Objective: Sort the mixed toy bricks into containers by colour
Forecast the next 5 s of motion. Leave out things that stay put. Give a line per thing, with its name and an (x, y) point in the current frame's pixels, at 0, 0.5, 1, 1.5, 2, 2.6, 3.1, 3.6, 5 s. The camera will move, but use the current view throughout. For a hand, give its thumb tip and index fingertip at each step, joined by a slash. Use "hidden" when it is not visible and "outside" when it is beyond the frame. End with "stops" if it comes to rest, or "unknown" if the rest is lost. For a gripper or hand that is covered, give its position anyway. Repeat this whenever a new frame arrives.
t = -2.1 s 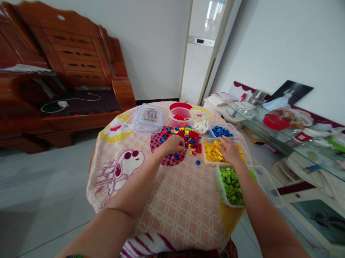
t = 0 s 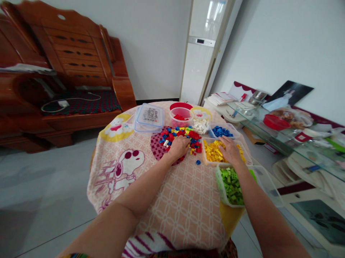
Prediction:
left hand: (187, 147)/(188, 146) (194, 146)/(196, 145) (199, 149)/(203, 146) (192, 150)/(193, 151) (192, 152)/(194, 152) (190, 152)/(195, 153) (199, 150)/(205, 146) (191, 149)/(194, 148) (192, 156)/(194, 156)

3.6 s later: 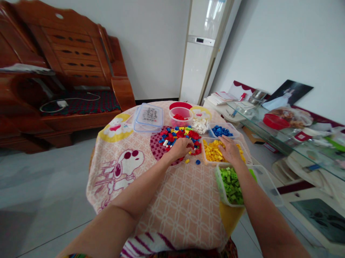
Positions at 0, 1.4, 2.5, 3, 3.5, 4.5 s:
left hand: (190, 149)/(194, 148) (191, 156)/(193, 156) (205, 155)/(214, 147) (180, 145)/(182, 146) (170, 143)/(174, 145) (173, 143)/(175, 141)

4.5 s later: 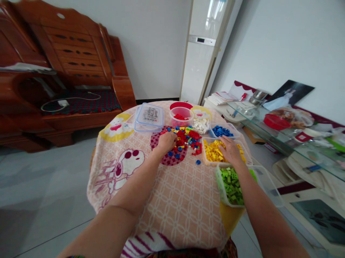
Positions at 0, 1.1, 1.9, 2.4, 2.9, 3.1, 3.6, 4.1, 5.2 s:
left hand: (173, 143)/(175, 141) (182, 139)/(183, 140) (190, 144)/(194, 142) (173, 146)/(175, 146) (186, 144)/(189, 144) (190, 147)/(194, 148) (192, 161)/(196, 163) (203, 152)/(206, 150) (181, 147)/(182, 146)

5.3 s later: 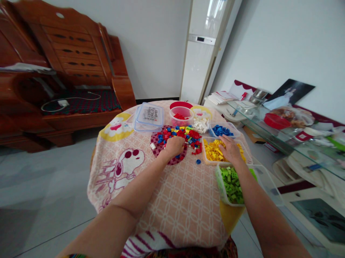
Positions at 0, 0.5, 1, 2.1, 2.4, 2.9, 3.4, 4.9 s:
left hand: (181, 146)/(182, 146) (185, 145)/(187, 144) (203, 151)/(209, 146) (175, 141)/(178, 141) (177, 144)/(177, 142) (186, 138)/(188, 137) (200, 150)/(207, 145) (205, 153)/(213, 149)

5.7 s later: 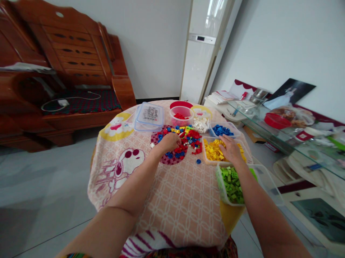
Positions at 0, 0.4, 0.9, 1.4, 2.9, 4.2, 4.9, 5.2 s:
clear tub of yellow bricks: (224, 150) (224, 150) (224, 150) (224, 150) (224, 150) (225, 151) (233, 151) (238, 151)
left hand: (176, 145)/(181, 147) (177, 144)/(180, 146) (200, 150)/(202, 148) (199, 149)/(205, 146) (196, 147)/(198, 147) (207, 158)/(209, 147) (212, 157)/(214, 146) (217, 169)/(222, 156)
right hand: (220, 144)/(217, 135) (220, 144)/(217, 136) (220, 144)/(217, 136) (220, 144)/(217, 136) (220, 144)/(217, 136) (234, 136)/(229, 136) (242, 147)/(236, 144) (231, 186)/(228, 176)

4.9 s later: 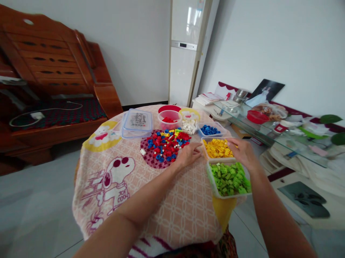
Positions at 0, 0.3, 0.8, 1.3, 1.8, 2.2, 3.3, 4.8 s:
pile of mixed toy bricks: (166, 144) (166, 144) (166, 144) (174, 144) stops
left hand: (202, 156)/(203, 146) (207, 167)/(211, 155) (206, 166)/(209, 155) (160, 137)/(162, 133) (165, 145)/(161, 137) (165, 132)/(164, 126) (161, 130)/(164, 128) (162, 137)/(164, 136)
right hand: (227, 144)/(223, 141) (221, 181)/(217, 172) (214, 184)/(214, 176) (188, 154)/(192, 146) (183, 141)/(182, 137) (186, 131)/(183, 129) (188, 138)/(184, 137) (176, 137)/(177, 139)

